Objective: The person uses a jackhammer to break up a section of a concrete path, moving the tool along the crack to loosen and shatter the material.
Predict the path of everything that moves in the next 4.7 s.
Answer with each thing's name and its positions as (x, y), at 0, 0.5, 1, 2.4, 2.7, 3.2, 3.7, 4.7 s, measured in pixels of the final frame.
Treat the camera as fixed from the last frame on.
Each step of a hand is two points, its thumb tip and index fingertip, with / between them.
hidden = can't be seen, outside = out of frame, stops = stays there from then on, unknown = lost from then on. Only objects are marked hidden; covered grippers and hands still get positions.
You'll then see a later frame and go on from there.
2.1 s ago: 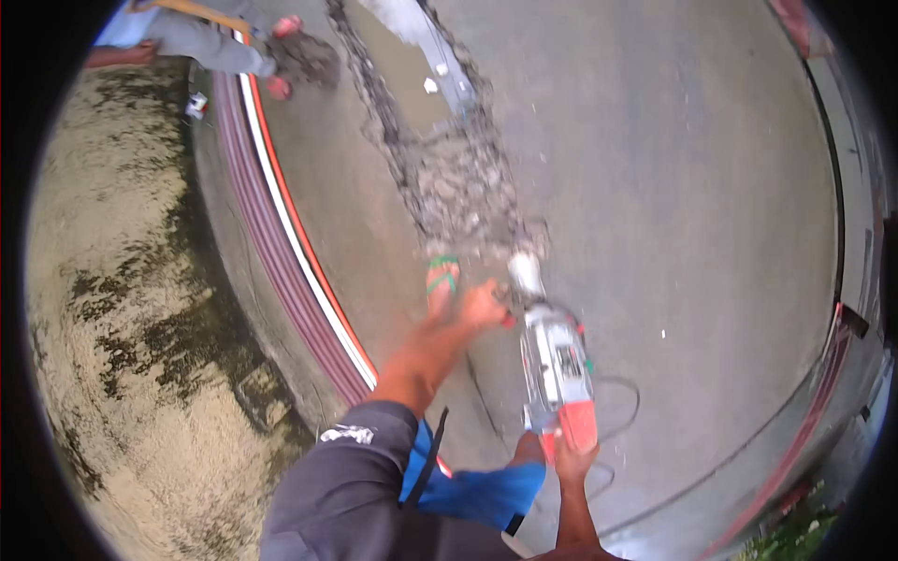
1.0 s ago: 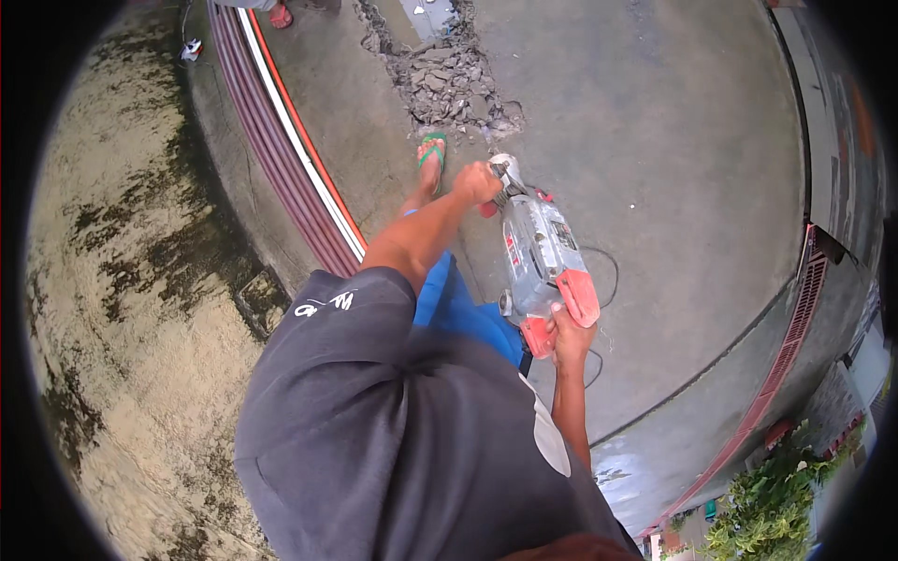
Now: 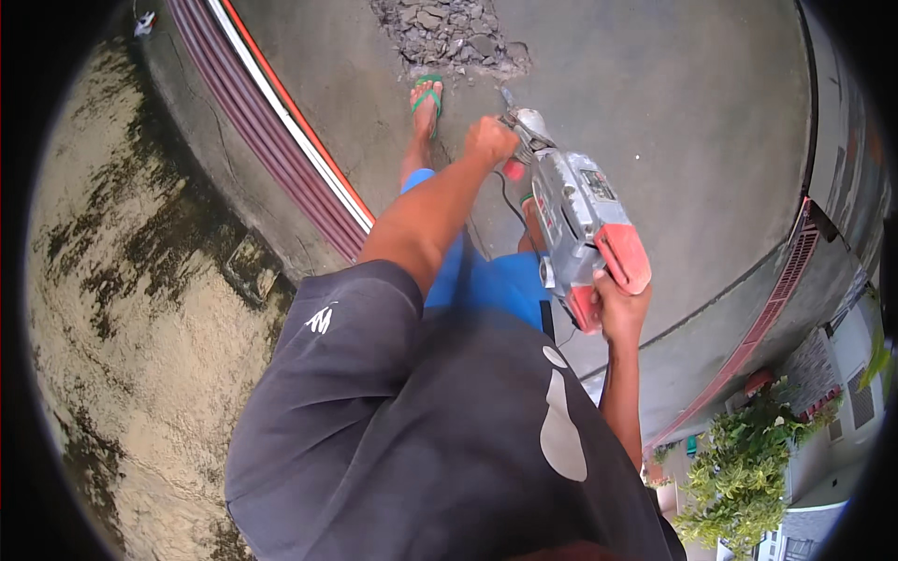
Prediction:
silver and red electric jackhammer: (578, 210) (619, 133) (596, 141) (573, 186) (574, 185) (574, 187) (580, 196) (502, 141)
left hand: (504, 135)/(498, 128) (518, 92)/(507, 79) (513, 95)/(498, 88) (509, 125)/(494, 115) (507, 121)/(492, 112) (518, 123)/(504, 113) (523, 148)/(512, 142) (442, 88)/(443, 80)
right hand: (604, 275)/(608, 274) (678, 151)/(680, 140) (652, 163)/(655, 161) (602, 245)/(606, 246) (597, 245)/(603, 245) (603, 245)/(606, 247) (605, 255)/(608, 252) (500, 195)/(506, 177)

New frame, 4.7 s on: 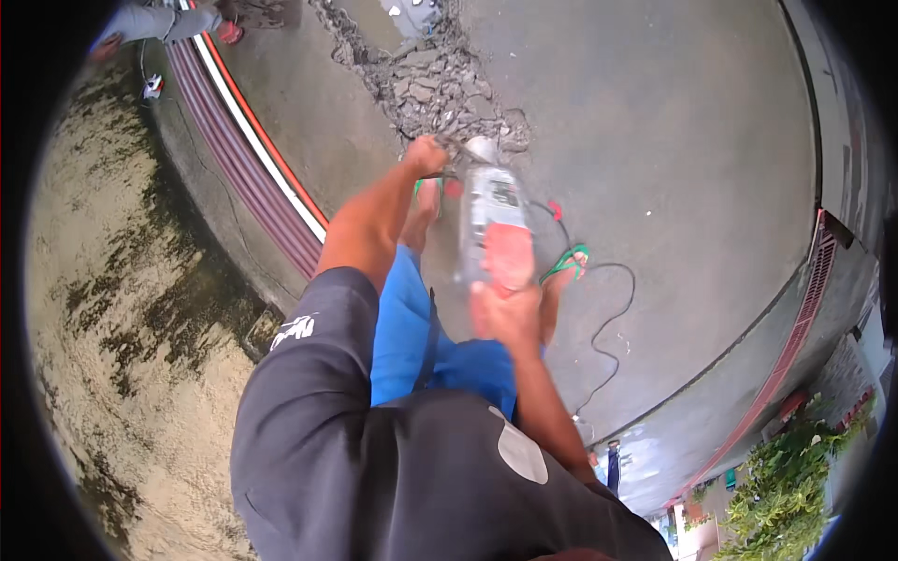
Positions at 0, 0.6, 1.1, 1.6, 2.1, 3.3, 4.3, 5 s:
silver and red electric jackhammer: (495, 217) (621, 340) (627, 294) (622, 296) (632, 289) (616, 297) (617, 281) (608, 270)
left hand: (430, 157)/(431, 148) (543, 249)/(540, 237) (553, 227)/(537, 224) (545, 226)/(532, 216) (555, 218)/(535, 205) (553, 229)/(534, 225) (540, 200)/(521, 196) (546, 182)/(525, 179)
right hand: (494, 290)/(498, 269) (650, 436)/(659, 417) (665, 364)/(669, 354) (655, 369)/(660, 357) (668, 355)/(672, 350) (645, 364)/(649, 360) (657, 341)/(668, 329) (659, 329)/(666, 319)

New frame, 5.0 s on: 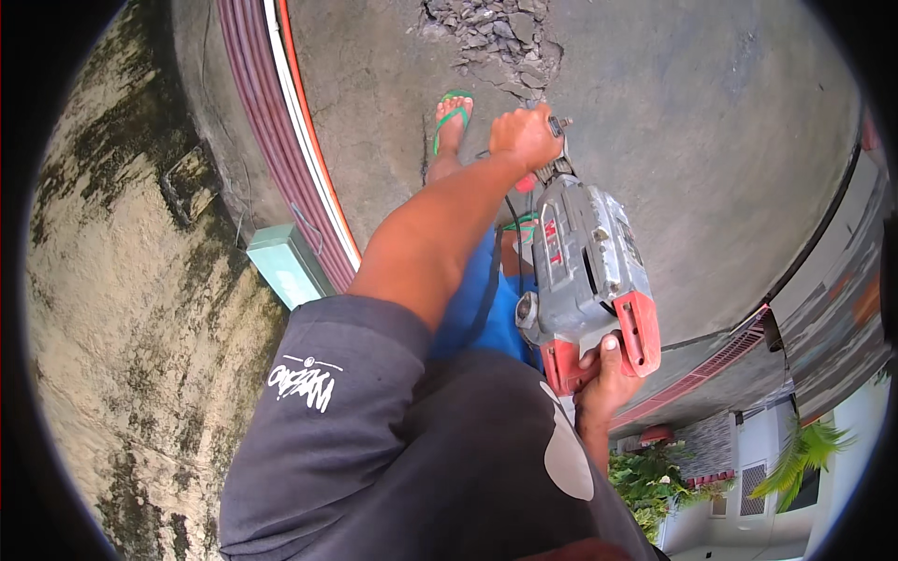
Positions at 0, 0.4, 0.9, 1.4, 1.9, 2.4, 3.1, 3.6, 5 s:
left hand: (560, 137)/(539, 121) (513, 153)/(498, 143) (520, 157)/(502, 147) (531, 143)/(511, 128) (532, 148)/(514, 129) stops
right hand: (611, 336)/(618, 330) (556, 350)/(576, 328) (558, 353)/(576, 331) (569, 349)/(575, 344) (565, 352)/(579, 330) (572, 347)/(584, 336) stops

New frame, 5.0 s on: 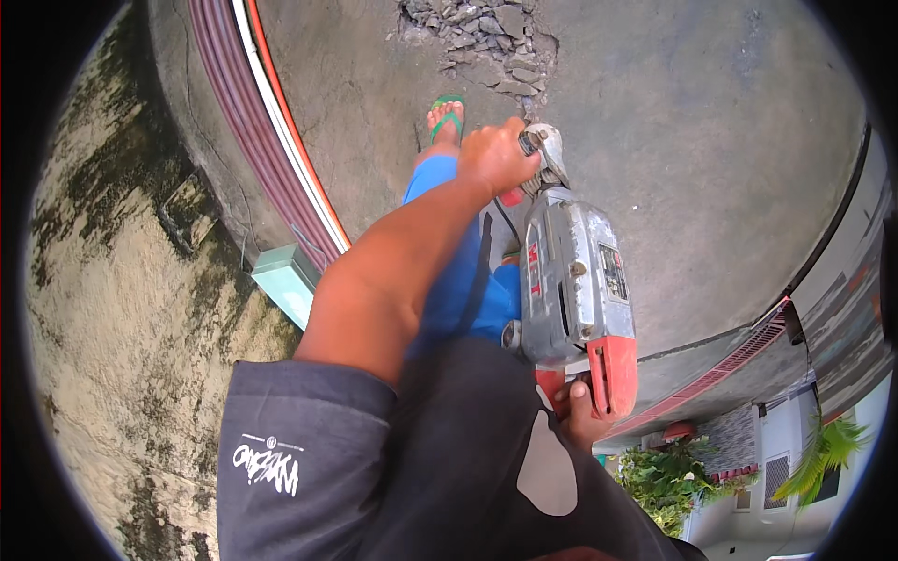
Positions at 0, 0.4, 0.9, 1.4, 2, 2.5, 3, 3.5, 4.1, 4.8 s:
left hand: (535, 156)/(515, 137) (532, 153)/(510, 135) (535, 148)/(514, 130) (533, 146)/(513, 128) (523, 152)/(502, 139) (520, 155)/(499, 146) (528, 154)/(505, 141) (534, 164)/(515, 152) (530, 162)/(509, 147) (528, 165)/(516, 168)
right hand: (575, 385)/(586, 374) (583, 385)/(588, 377) (589, 390)/(604, 367) (580, 391)/(607, 367) (583, 389)/(599, 368) (577, 389)/(592, 375) (582, 372)/(607, 353) (599, 363)/(611, 358) (595, 362)/(612, 350) (591, 384)/(602, 346)

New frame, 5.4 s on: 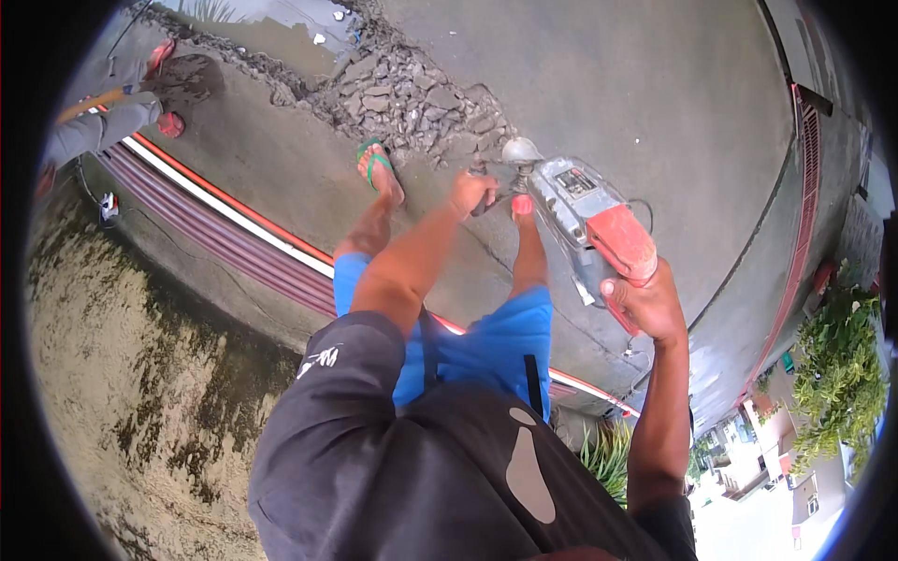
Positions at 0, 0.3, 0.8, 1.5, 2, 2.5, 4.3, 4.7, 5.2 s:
silver and red electric jackhammer: (578, 208) (562, 218) (613, 284) (484, 267) (625, 296) (544, 257) (613, 261) stops
left hand: (504, 181)/(497, 189) (487, 185)/(485, 196) (503, 228)/(494, 227) (402, 207)/(395, 189) (529, 226)/(519, 217) (481, 200)/(473, 189) (560, 200)/(549, 189) (557, 198)/(546, 189) (560, 206)/(550, 195)
right hand: (609, 283)/(611, 257) (607, 267)/(611, 256) (653, 383)/(656, 347) (515, 370)/(521, 349) (655, 390)/(661, 367) (552, 338)/(558, 331) (655, 310)/(659, 295) (655, 304)/(659, 298) (648, 304)/(654, 294)

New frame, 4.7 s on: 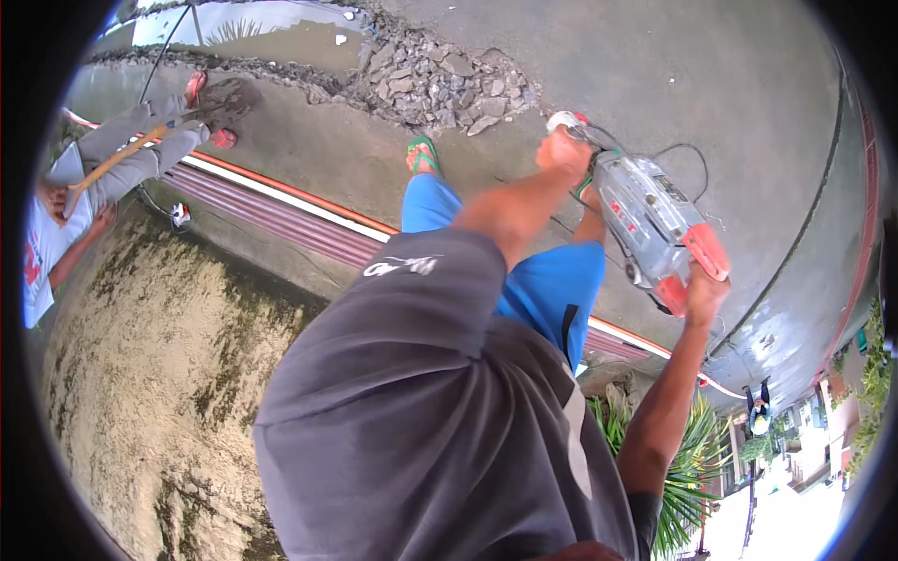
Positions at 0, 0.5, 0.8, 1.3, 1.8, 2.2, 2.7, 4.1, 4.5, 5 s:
silver and red electric jackhammer: (644, 212) (647, 211) (645, 212) (648, 211) (648, 211) (648, 211) (645, 208) (643, 211) (646, 210) (615, 200)
left hand: (579, 147)/(569, 139) (584, 155)/(574, 145) (584, 152)/(574, 142) (587, 153)/(575, 143) (584, 153)/(572, 144) (585, 154)/(574, 144) (577, 152)/(566, 142) (591, 151)/(585, 147) (583, 151)/(578, 145) (564, 145)/(557, 148)
right hand: (694, 258)/(701, 251) (688, 258)/(697, 247) (689, 256)/(699, 244) (688, 255)/(697, 245) (687, 256)/(696, 246) (689, 254)/(699, 242) (687, 254)/(696, 242) (696, 267)/(700, 248) (682, 262)/(687, 250) (647, 261)/(660, 236)

